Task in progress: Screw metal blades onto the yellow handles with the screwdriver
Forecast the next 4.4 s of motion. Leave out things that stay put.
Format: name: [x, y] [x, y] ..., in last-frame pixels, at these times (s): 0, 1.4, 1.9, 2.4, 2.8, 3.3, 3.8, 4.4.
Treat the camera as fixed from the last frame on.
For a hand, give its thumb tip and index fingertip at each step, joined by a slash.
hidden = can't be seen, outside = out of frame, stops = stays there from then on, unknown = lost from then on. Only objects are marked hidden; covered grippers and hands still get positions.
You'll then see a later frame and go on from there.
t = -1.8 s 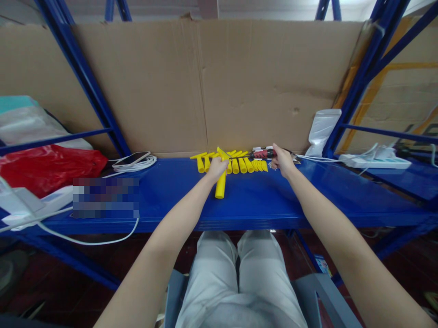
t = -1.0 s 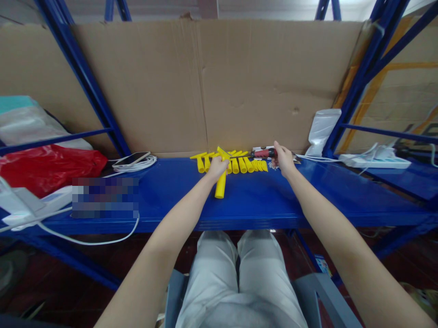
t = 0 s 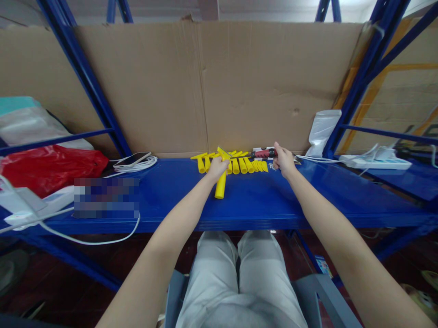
red and black screwdriver: [262, 154] [263, 153] [263, 153] [263, 153] [263, 154] [263, 154] [270, 154] [244, 170]

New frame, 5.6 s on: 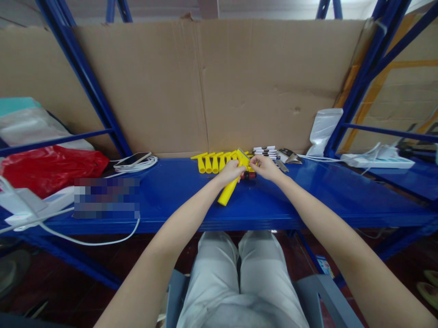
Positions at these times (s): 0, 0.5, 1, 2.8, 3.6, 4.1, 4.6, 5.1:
yellow scraper handle: [233, 180] [233, 181] [229, 180] [252, 167] [228, 178] stops
red and black screwdriver: [242, 176] [242, 176] [242, 176] [242, 176] [242, 176] [240, 175] [243, 170] [266, 158]
left hand: [244, 170]/[243, 172] [243, 170]/[243, 172] [238, 168]/[239, 169] [262, 160]/[262, 156] [235, 167]/[230, 156] [235, 166]/[229, 157] [234, 164]/[226, 155] [238, 167]/[232, 156]
right hand: [251, 164]/[251, 166] [250, 165]/[251, 166] [279, 164]/[277, 165] [281, 157]/[273, 158] [276, 152]/[273, 156] [245, 176]/[248, 178] [248, 167]/[255, 169] [276, 136]/[281, 147]

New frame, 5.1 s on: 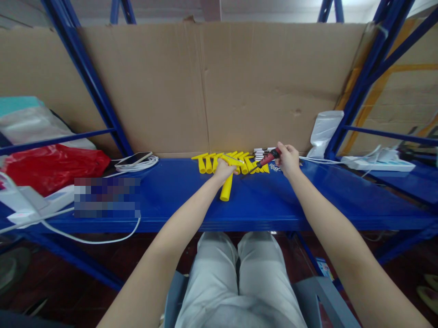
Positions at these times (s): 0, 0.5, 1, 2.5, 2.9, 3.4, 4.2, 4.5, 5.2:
red and black screwdriver: [266, 159] [269, 152] [269, 151] hidden [263, 153] stops
left hand: [239, 168]/[233, 157] [241, 169]/[239, 163] [243, 172]/[242, 165] [238, 171]/[232, 159] [233, 168]/[228, 157] stops
right hand: [276, 137]/[282, 149] [288, 134]/[288, 147] [289, 134]/[288, 147] unknown

